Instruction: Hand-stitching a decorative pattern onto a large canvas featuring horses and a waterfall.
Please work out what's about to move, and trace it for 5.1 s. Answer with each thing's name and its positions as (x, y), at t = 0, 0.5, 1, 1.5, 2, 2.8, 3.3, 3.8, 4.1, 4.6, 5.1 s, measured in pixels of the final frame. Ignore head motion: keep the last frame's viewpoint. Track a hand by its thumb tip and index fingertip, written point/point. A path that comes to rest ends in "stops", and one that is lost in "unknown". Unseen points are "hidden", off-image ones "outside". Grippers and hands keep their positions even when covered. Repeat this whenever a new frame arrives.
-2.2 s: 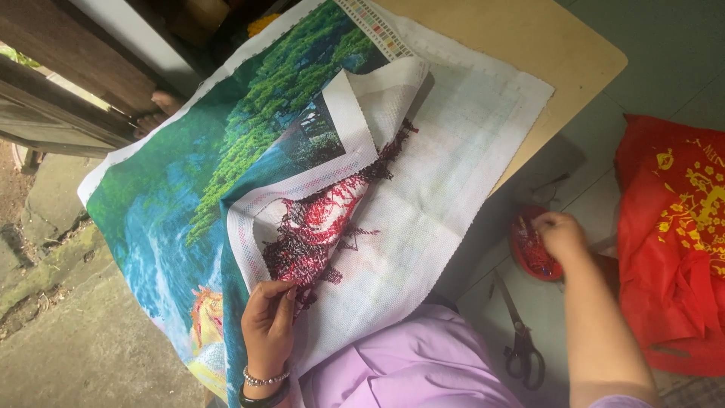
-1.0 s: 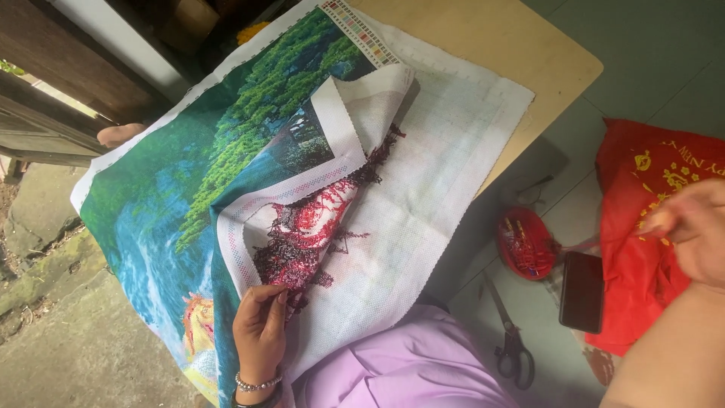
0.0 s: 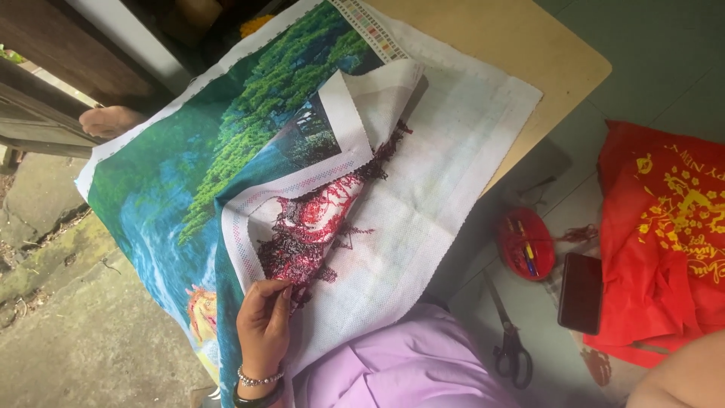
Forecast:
red embroidery thread: (612, 245) (608, 247) (601, 218) (593, 184) (435, 283) (442, 251) (479, 285) (555, 241) stops
tangled clump of dark threads: (580, 236) (630, 255) (555, 251) (467, 245) (424, 290) (437, 270) hidden hidden hidden hidden (535, 267)
left hand: (283, 288)/(288, 284) (290, 282)/(293, 272) (296, 278)/(290, 259) (471, 288)/(470, 232) (429, 288)/(444, 273) (433, 268)/(447, 271) (462, 313)/(472, 302) (307, 294)/(314, 282) (237, 294)/(239, 291) (235, 293)/(236, 292) (241, 290)/(240, 288)
right hand: (705, 188)/(687, 175) (687, 187)/(672, 180) unknown

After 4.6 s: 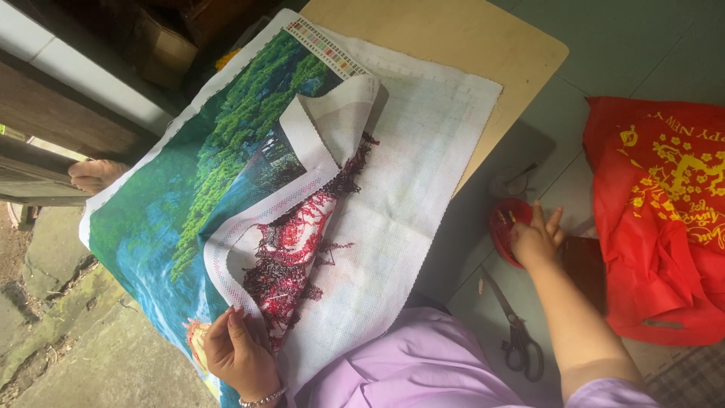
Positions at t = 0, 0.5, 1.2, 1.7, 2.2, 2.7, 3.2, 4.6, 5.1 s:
horse and waterfall cross-stitch canvas: (281, 218) (282, 217) (282, 219) (278, 218) (249, 253) stops
red embroidery thread: (547, 222) (546, 221) (592, 178) (665, 175) (364, 285) (366, 263) (350, 270) (303, 306) (303, 306)
left hand: (230, 316)/(232, 315) (236, 313)/(236, 311) (239, 312)/(239, 308) (240, 311)/(239, 307) (397, 352)/(374, 283) (387, 326)/(388, 320) (242, 372)/(255, 362) unknown
right hand: (517, 235)/(521, 228) (546, 215)/(556, 224) (631, 172)/(623, 172) (719, 158)/(692, 156) (365, 283)/(356, 289) (347, 278)/(339, 289) (458, 157)/(449, 159) (365, 221)/(377, 170) (369, 218)/(382, 171)

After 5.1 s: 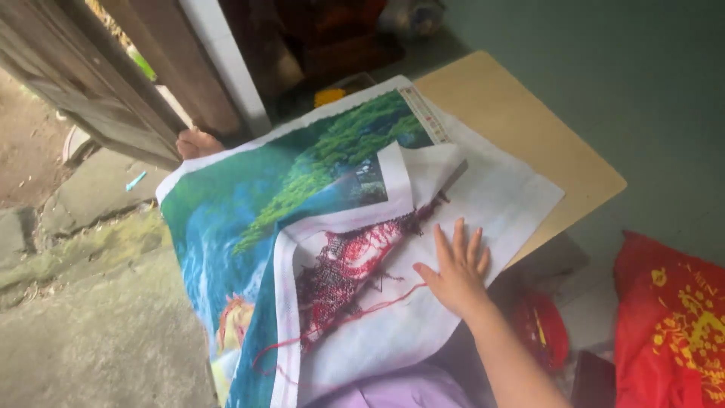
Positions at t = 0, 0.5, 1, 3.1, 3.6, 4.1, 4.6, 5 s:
horse and waterfall cross-stitch canvas: (334, 247) (334, 247) (354, 244) (331, 261) stops
red embroidery thread: (346, 318) (346, 318) (346, 318) outside (264, 160) (316, 215) stops
right hand: (416, 265)/(439, 228) (402, 271)/(408, 245) (335, 314)/(328, 303) (494, 229)/(489, 237) (372, 222)/(370, 230) (383, 188)/(380, 189) (361, 200)/(354, 203) (360, 203)/(353, 206)

